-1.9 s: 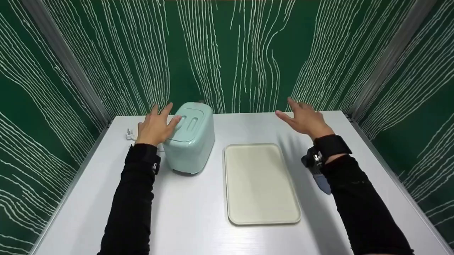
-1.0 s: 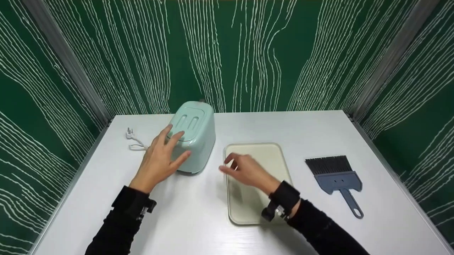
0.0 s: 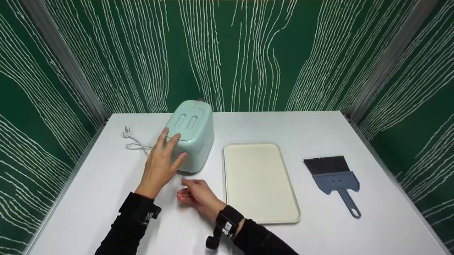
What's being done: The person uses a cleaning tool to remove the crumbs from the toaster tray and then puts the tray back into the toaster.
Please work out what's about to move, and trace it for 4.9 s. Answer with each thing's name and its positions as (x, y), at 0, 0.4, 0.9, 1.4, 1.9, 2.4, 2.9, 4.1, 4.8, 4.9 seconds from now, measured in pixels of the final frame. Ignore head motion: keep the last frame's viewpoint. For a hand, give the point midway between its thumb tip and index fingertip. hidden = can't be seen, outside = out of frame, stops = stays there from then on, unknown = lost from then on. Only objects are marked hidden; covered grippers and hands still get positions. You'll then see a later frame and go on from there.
metal crumb tray with gray handle: (184, 173) (184, 173) (181, 172) (180, 172) (180, 172) (180, 173) (178, 174) (176, 178) stops
right hand: (189, 180) (191, 175) (190, 172) (190, 170) (189, 171) (189, 172) (189, 173) (187, 179) stops

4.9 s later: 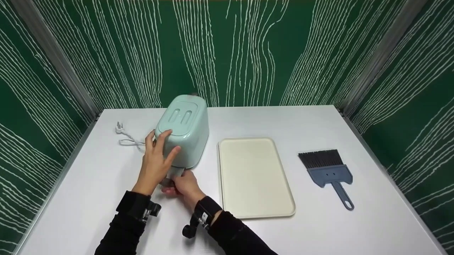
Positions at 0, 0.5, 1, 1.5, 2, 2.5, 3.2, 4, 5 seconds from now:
metal crumb tray with gray handle: (172, 176) (171, 177) (171, 178) (171, 180) (170, 182) (170, 184) (170, 187) (171, 191) (180, 198)
right hand: (181, 176) (181, 178) (182, 181) (180, 184) (180, 187) (178, 190) (177, 196) (180, 204) (188, 213)

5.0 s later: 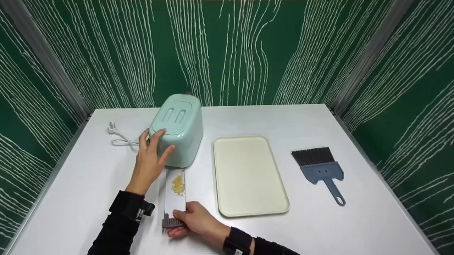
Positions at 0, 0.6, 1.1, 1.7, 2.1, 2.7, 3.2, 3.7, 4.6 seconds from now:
metal crumb tray with gray handle: (175, 198) (193, 192) (206, 180) (216, 171) (221, 166) (226, 162) stops
left hand: (179, 138) (179, 138) (179, 138) (185, 140) (202, 149) (223, 164) (235, 167) stops
right hand: (183, 212) (201, 207) (213, 195) (222, 186) (226, 180) (231, 175) (231, 174) (230, 173) (238, 171)

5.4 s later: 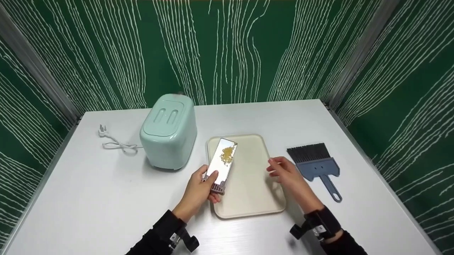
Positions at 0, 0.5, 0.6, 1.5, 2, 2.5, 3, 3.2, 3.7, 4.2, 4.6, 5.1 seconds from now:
blue hand brush with black bristles: (316, 166) (316, 166) (316, 166) (316, 166) (317, 163) (317, 159) (292, 154) (277, 156) (255, 154) (252, 156) (261, 155) (271, 149)
right hand: (278, 160) (321, 166) (330, 169) (338, 182) unknown

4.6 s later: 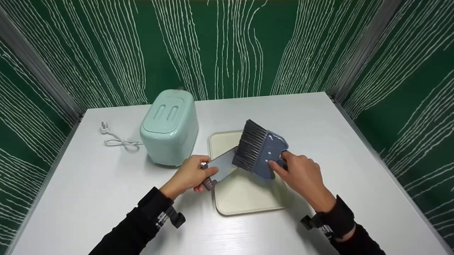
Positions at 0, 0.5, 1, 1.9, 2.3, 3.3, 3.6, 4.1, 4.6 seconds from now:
blue hand brush with black bristles: (263, 152) (274, 145) (270, 147) (254, 158) (266, 155) (251, 152) (256, 149) (274, 144) (257, 161)
right hand: (286, 165) (295, 159) (293, 160) (280, 171) (289, 167) (276, 166) (280, 162) (296, 157) (284, 174)

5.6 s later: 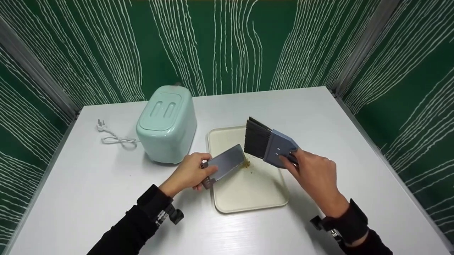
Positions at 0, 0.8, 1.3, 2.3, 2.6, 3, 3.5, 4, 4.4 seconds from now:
blue hand brush with black bristles: (273, 145) (277, 146) (271, 151) (265, 155) (273, 148) (268, 151) (273, 154) (255, 195) (265, 179)
right hand: (297, 159) (301, 160) (297, 163) (291, 165) (298, 162) (294, 163) (297, 169) (282, 196) (289, 183)

